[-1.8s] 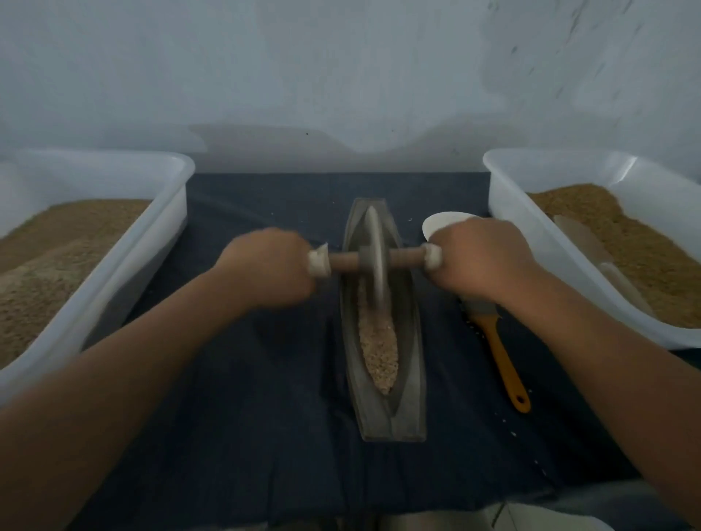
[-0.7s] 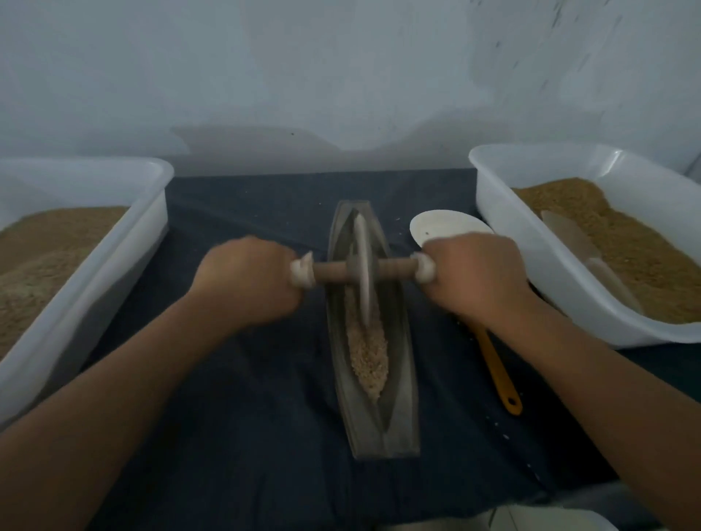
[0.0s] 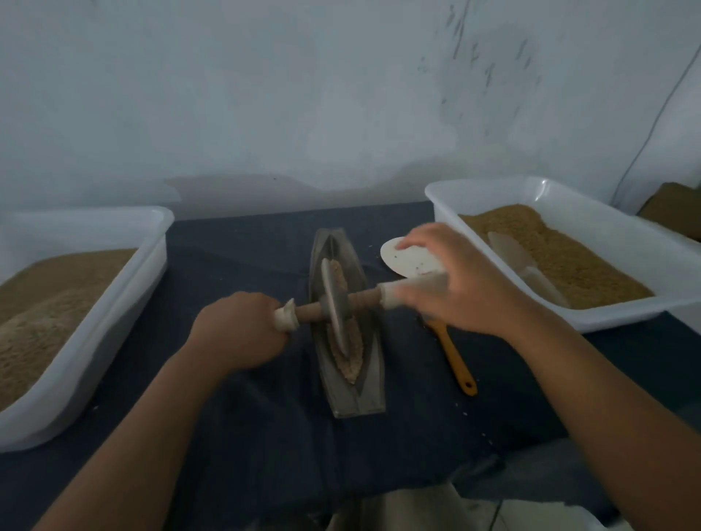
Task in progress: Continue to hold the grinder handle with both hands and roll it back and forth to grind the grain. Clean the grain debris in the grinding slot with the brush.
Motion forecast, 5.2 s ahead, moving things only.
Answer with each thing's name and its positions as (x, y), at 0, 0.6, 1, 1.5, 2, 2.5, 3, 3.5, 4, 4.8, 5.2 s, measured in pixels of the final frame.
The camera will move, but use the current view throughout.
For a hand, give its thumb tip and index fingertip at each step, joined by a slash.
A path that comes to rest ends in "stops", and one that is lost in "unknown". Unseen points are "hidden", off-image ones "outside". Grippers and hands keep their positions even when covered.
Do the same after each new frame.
metal grinding wheel with wooden handle: (335, 305) (312, 284) (301, 273) (284, 266) (289, 266) (278, 258) (297, 267) (304, 271) (304, 269) (309, 278) (323, 293)
brush with orange handle: (445, 339) (442, 320) (428, 262) (357, 268) (351, 265) (369, 262) (366, 307) (364, 286) (366, 305) (455, 288) (449, 320)
left hand: (286, 322)/(267, 334) (278, 316)/(266, 329) (283, 317)/(272, 317) (273, 315)/(254, 323) (275, 314)/(258, 322) (270, 308)/(256, 313) (279, 315)/(267, 316) (281, 318)/(266, 323) (282, 317)/(271, 319) (284, 318)/(278, 316) (284, 314)/(266, 337)
right hand: (397, 284)/(399, 253) (447, 325)/(430, 324) (430, 249)/(419, 259) (354, 234)/(359, 278) (351, 236)/(359, 269) (368, 226)/(368, 268) (353, 279)/(363, 308) (354, 259)/(365, 291) (353, 269)/(359, 301) (461, 274)/(446, 284) (490, 347)/(433, 312)

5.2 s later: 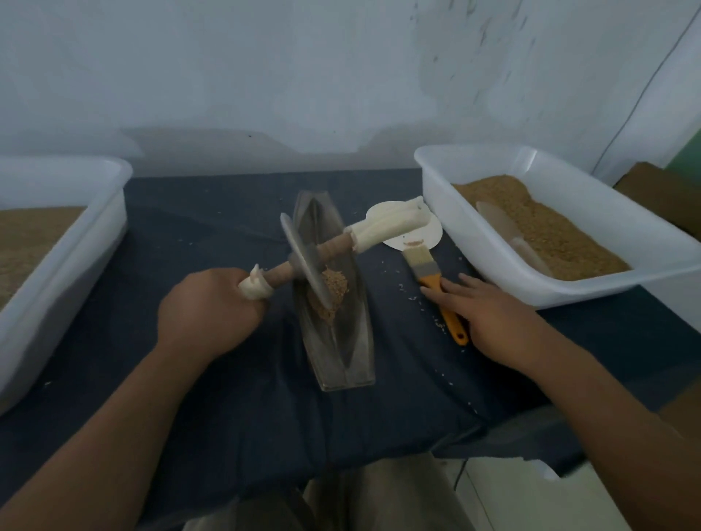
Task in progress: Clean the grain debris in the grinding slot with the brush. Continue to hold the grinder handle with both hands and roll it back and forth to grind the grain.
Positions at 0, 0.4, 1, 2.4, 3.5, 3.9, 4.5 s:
metal grinding wheel with wooden handle: (307, 261) (323, 270) (325, 238) (325, 262) (324, 250) (318, 227) (314, 230)
left hand: (264, 282)/(244, 307) (268, 282)/(245, 298) (279, 253)/(256, 253) (263, 279)/(243, 281) (264, 261)/(248, 266) (265, 238)/(247, 245) (263, 243)/(246, 252)
right hand: (476, 318)/(421, 283) (386, 275)/(367, 201) (365, 229)/(382, 243) (372, 259)/(387, 263) (369, 237)/(391, 253) (359, 217)/(382, 235) (363, 217)/(383, 229)

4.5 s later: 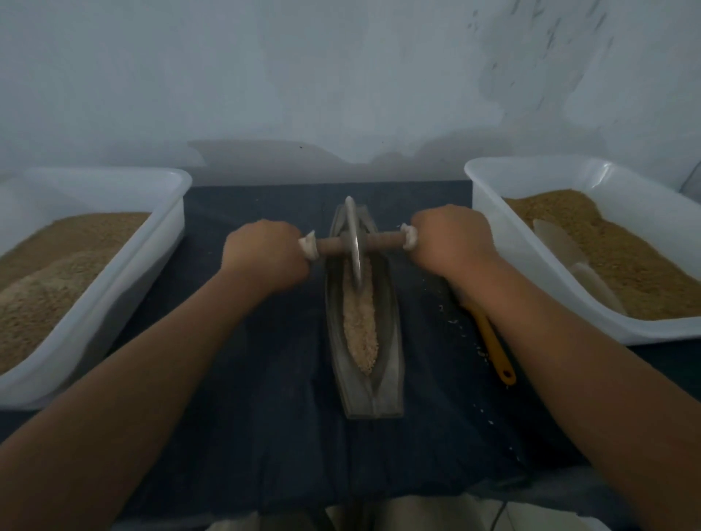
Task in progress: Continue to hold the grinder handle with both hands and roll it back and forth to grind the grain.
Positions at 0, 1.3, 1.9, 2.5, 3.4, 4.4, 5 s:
metal grinding wheel with wooden handle: (354, 243) (363, 249) (361, 248) (357, 250) (360, 270) (359, 294) (360, 295)
left hand: (303, 254)/(286, 262) (309, 249)/(289, 256) (305, 257)/(287, 262) (304, 260)/(285, 272) (303, 275)/(280, 283) (291, 308)/(269, 312) (293, 308)/(267, 314)
right hand: (404, 232)/(425, 246) (410, 248)/(425, 262) (410, 253)/(427, 262) (411, 252)/(427, 259) (416, 274)/(436, 283) (428, 305)/(445, 309) (426, 299)/(442, 305)

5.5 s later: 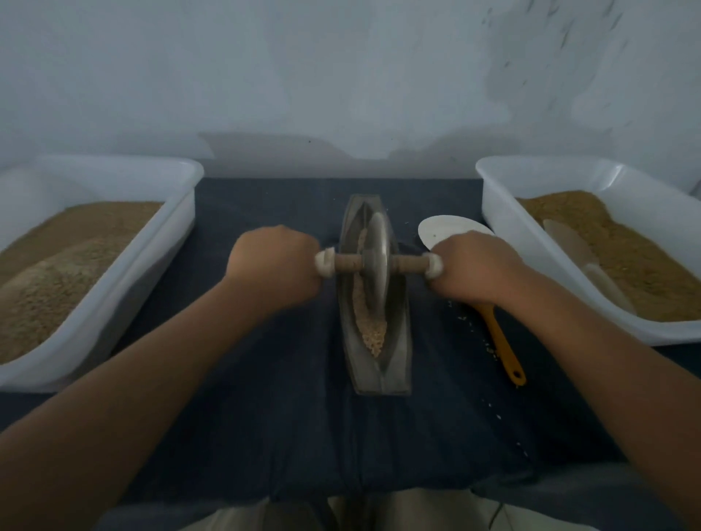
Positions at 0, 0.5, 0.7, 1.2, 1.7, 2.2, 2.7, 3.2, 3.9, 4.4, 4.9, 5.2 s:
metal grinding wheel with wooden handle: (377, 263) (373, 237) (372, 298) (376, 262) (370, 242) (372, 234) (366, 252) (375, 277) (374, 244) (371, 295) (379, 296) (368, 233)
left hand: (313, 266)/(293, 270) (318, 241)/(301, 248) (300, 311)/(278, 310) (313, 265)/(292, 267) (315, 246)/(296, 255) (323, 231)/(303, 233) (315, 254)/(291, 265) (309, 274)/(287, 281) (315, 246)/(299, 252) (305, 306)/(275, 316) (302, 303)/(285, 303) (320, 248)/(301, 252)
right hand: (431, 272)/(448, 283) (417, 243)/(436, 251) (435, 297)/(452, 305) (424, 267)/(444, 281) (413, 237)/(436, 251) (413, 239)/(429, 251) (418, 247)/(441, 258) (420, 273)/(446, 290) (419, 238)/(437, 255) (428, 287)/(456, 293) (442, 318)/(460, 320) (409, 240)/(434, 247)

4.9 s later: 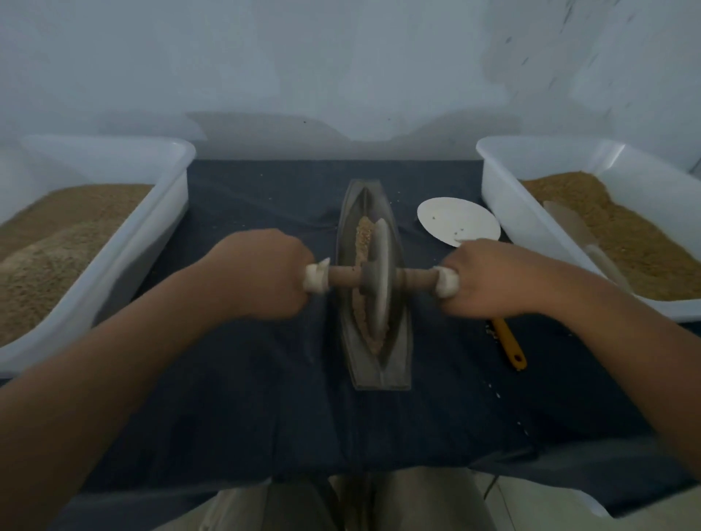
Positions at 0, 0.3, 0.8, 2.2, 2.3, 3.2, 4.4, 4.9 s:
metal grinding wheel with wooden handle: (379, 278) (366, 215) (371, 244) (359, 217) (366, 226) (366, 253) (374, 245) (373, 276)
left hand: (300, 286)/(284, 286) (318, 230)/(298, 234) (312, 256)/(289, 259) (316, 229)/(296, 236) (315, 239)/(295, 246) (305, 273)/(284, 276) (310, 252)/(289, 252) (302, 284)/(278, 285)
right hand: (442, 299)/(460, 301) (409, 222)/(433, 228) (424, 246)/(446, 255) (405, 218)/(431, 227) (411, 229)/(434, 235) (422, 252)/(444, 260) (417, 243)/(439, 260) (437, 287)/(459, 291)

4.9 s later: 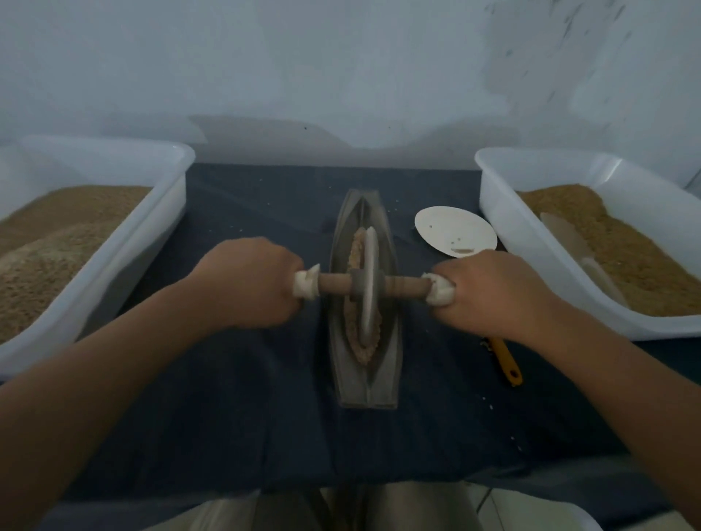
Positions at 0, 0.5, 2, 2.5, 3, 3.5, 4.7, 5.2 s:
metal grinding wheel with wooden handle: (368, 285) (364, 271) (360, 225) (361, 226) (358, 254) (361, 285) (355, 279) (364, 286)
left hand: (297, 291)/(273, 291) (298, 277)/(275, 281) (311, 234)/(291, 233) (312, 232)/(287, 234) (305, 263)/(279, 269) (292, 298)/(265, 301) (290, 299)/(265, 300) (289, 298)/(269, 296)
right hand: (432, 297)/(455, 302) (422, 271)/(448, 282) (404, 229)/(429, 237) (408, 228)/(431, 241) (417, 255)/(441, 266) (417, 277)/(446, 289) (417, 271)/(439, 282) (423, 287)/(449, 297)

